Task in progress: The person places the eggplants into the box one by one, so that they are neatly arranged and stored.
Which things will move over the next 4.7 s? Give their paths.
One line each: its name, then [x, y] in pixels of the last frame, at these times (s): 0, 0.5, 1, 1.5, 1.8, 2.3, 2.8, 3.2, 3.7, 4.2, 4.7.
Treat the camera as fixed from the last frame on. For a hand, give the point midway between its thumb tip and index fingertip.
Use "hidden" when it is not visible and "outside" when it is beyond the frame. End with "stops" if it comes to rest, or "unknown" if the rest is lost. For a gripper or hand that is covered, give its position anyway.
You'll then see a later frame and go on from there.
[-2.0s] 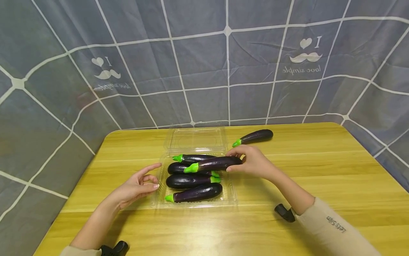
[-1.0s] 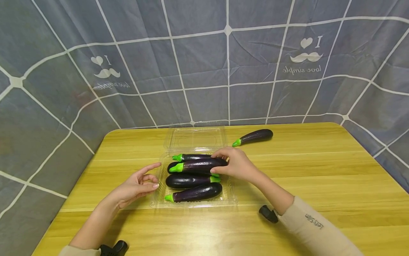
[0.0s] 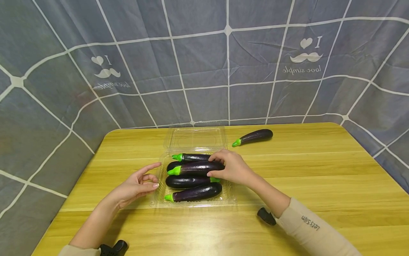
right hand: [206, 169] [205, 172] [205, 173] [205, 173] [205, 173] [206, 171] [220, 156] [239, 147] [254, 141] [260, 135] [261, 132]

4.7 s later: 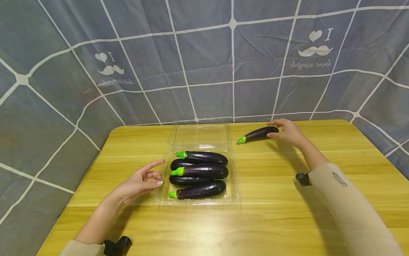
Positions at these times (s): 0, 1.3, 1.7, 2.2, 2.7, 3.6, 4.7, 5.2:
purple eggplant with green stem: [259, 134] [258, 134] [258, 136] [259, 139] [260, 140] [259, 144] [236, 161] [219, 168]
right hand: [266, 130] [262, 132] [263, 136] [266, 139] [268, 141] [267, 146] [245, 162] [227, 169]

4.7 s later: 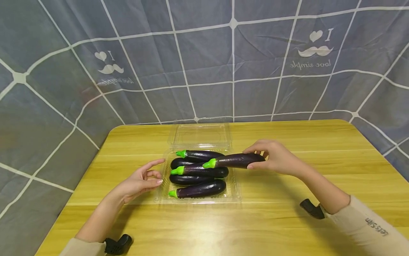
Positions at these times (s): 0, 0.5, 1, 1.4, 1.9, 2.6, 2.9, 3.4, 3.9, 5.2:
purple eggplant with green stem: [235, 161] [218, 169] [200, 178] [195, 183] [194, 183] [196, 184] [197, 187] stops
right hand: [244, 162] [226, 169] [208, 178] [201, 184] [200, 184] [203, 180] [206, 176] [216, 163] [226, 150] [231, 145]

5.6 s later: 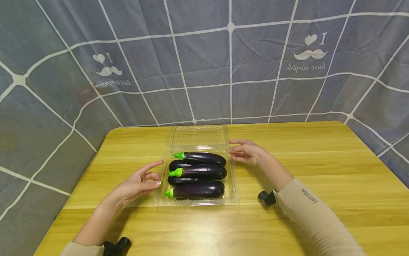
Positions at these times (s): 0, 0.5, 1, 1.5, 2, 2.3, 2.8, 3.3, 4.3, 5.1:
left hand: [160, 173] [159, 173] [158, 174] [158, 174] [158, 175] [157, 174] [153, 162] [153, 162] [155, 167] [155, 167]

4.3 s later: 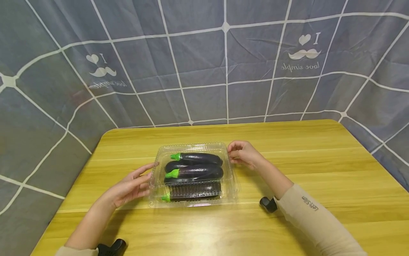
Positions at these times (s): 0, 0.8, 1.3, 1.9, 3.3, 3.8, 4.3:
left hand: [152, 169] [152, 168] [154, 169] [154, 171] [152, 181] stops
right hand: [227, 154] [228, 150] [229, 160] [231, 175] [228, 180] stops

